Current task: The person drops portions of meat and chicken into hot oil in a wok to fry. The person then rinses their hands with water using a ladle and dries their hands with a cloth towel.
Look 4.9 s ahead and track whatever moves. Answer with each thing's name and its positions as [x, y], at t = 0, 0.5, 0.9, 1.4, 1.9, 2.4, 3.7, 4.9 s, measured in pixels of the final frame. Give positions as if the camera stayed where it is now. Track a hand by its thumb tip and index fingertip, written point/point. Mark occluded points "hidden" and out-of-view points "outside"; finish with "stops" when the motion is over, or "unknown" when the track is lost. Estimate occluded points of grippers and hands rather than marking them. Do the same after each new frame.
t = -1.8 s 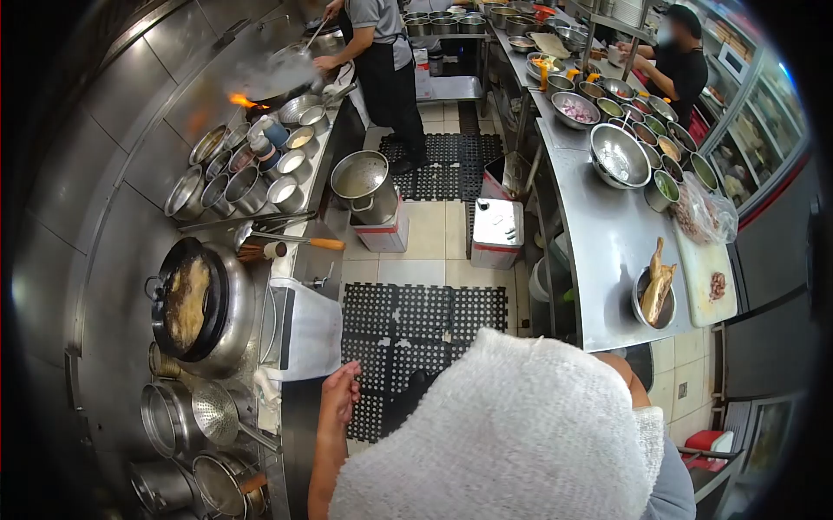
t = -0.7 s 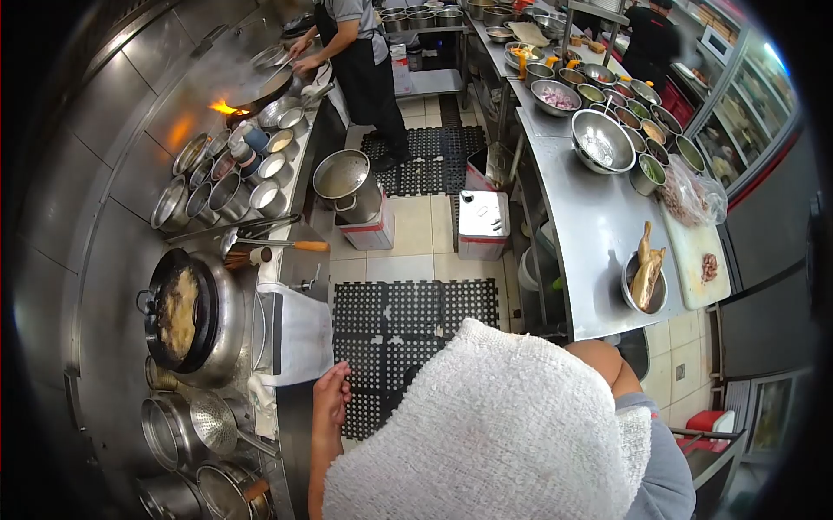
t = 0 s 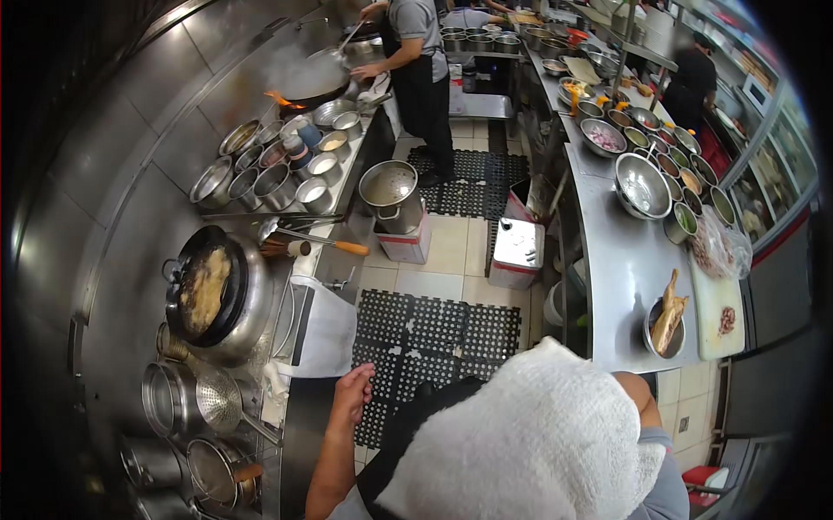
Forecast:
white striped cloth towel: [527, 439] [496, 437] [519, 388] [508, 337] [490, 325] [445, 310] [456, 439] [448, 440]
left hand: [368, 373]/[371, 366] [376, 372]/[380, 365] [398, 366]/[417, 341] [452, 342]/[461, 317] [446, 332]/[446, 313] [422, 296]/[448, 294] [385, 369]/[418, 357] [372, 375]/[377, 356]
right hand: [523, 505]/[476, 517] [505, 515]/outside [497, 407]/[465, 400] [520, 298]/[499, 289] [517, 301]/[500, 288] [466, 341]/[472, 332] outside [656, 512]/outside

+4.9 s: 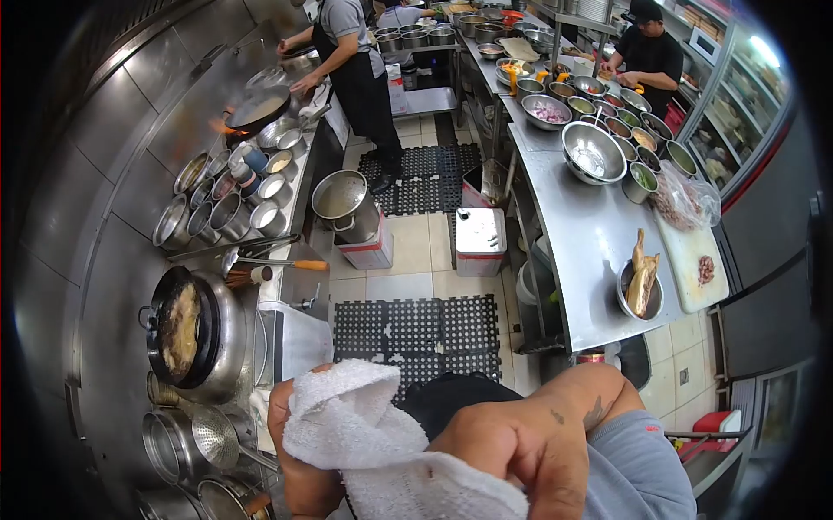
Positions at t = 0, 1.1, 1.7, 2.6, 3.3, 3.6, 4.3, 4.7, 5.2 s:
white striped cloth towel: [377, 448] [395, 452] [376, 450] [433, 425] [481, 421] [509, 406] [477, 409] [488, 402] [516, 392]
left hand: [319, 389]/[324, 371] [316, 405]/[335, 386] [311, 404]/[331, 380] [313, 413]/[344, 385] [327, 422]/[355, 392] [351, 430]/[378, 427] [330, 428]/[357, 427] [330, 428]/[358, 424] [353, 424]/[380, 417]
right hand: outside outside outside [474, 498]/[418, 485] [507, 433]/[470, 412] [501, 424]/[463, 405] [479, 381]/[444, 362] [488, 427]/[452, 416] [492, 426]/[458, 420]

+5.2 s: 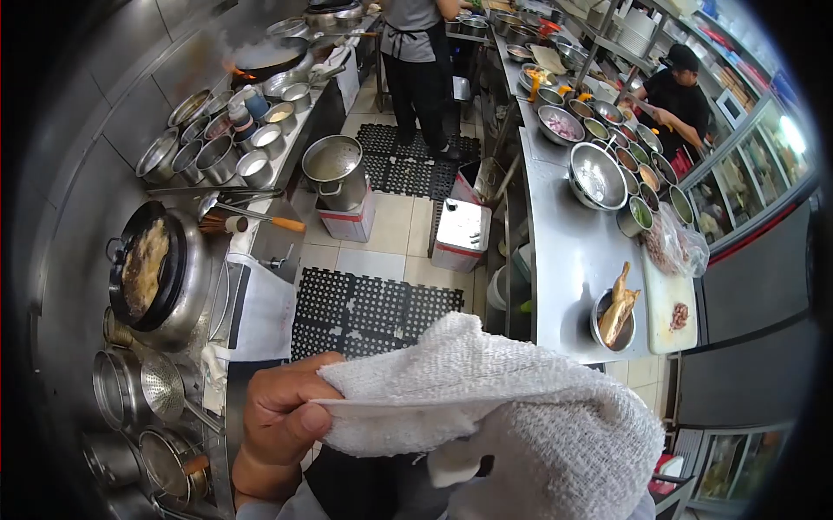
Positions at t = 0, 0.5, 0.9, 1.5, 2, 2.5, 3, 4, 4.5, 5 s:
white striped cloth towel: [501, 409] [501, 417] [484, 408] [346, 318] [327, 336] [351, 292] [373, 334] [371, 503] outside [515, 513]
left hand: [319, 421]/[346, 412] [319, 434]/[349, 419] [304, 394]/[333, 393] [359, 316]/[372, 275] [281, 315]/[272, 300] [253, 248]/[291, 244] [298, 336]/[328, 322] [327, 474]/[319, 403] outside outside
right hand: [467, 440]/[432, 429] [464, 440]/[426, 437] [496, 415]/[461, 404] [405, 321]/[390, 257] [430, 310]/[434, 302] [444, 218]/[415, 208] [429, 300]/[411, 294] [427, 508]/[365, 478] outside outside/[497, 515]

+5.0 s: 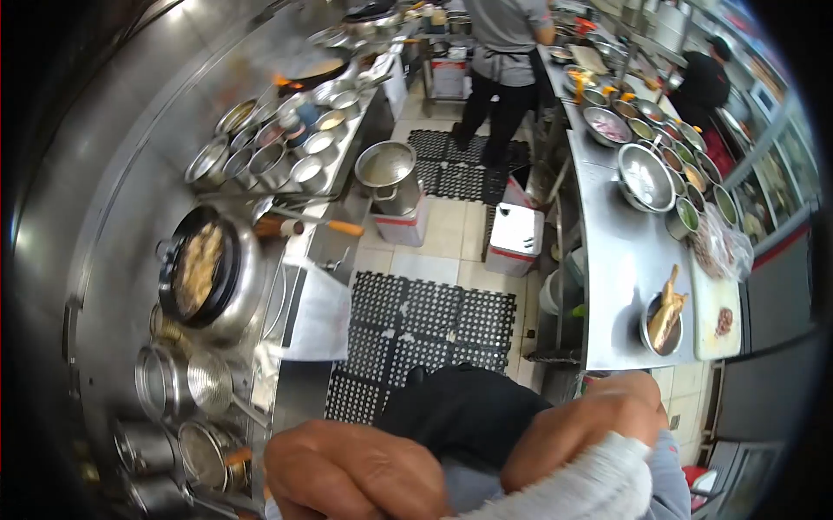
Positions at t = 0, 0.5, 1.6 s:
white striped cloth towel: [579, 489] [588, 502] [480, 358]
left hand: outside outside [458, 366]/[462, 361]
right hand: outside/[559, 495] [668, 495]/[618, 476] [501, 377]/[480, 362]

